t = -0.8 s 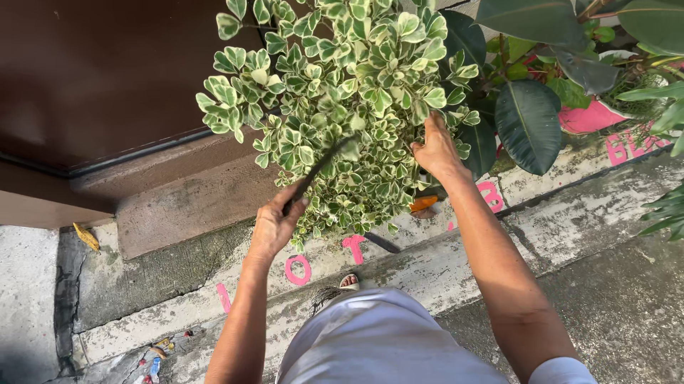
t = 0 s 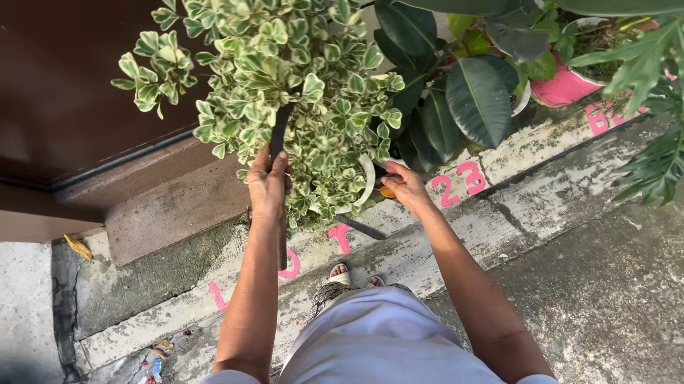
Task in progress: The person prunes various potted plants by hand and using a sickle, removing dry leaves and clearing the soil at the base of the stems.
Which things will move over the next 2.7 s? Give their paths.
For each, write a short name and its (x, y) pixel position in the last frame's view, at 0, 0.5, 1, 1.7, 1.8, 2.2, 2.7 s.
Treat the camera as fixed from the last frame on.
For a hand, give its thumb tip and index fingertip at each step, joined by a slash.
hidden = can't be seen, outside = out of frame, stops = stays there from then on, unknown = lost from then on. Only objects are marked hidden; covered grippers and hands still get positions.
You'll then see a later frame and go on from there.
dark-bladed sickle: (276, 155) (270, 152) (287, 186) (252, 175) (259, 181) (305, 188) (343, 160)
left hand: (284, 158)/(275, 144) (277, 160)/(270, 143) (289, 200)/(291, 183) (256, 180)/(256, 167) (262, 189)/(263, 173) (310, 193)/(313, 172) (346, 170)/(349, 148)
right hand: (384, 179)/(386, 163) (390, 180)/(393, 164) (372, 172)/(374, 159) (385, 195)/(386, 190) (386, 198)/(387, 193) (394, 200)/(400, 187) (420, 186)/(425, 171)

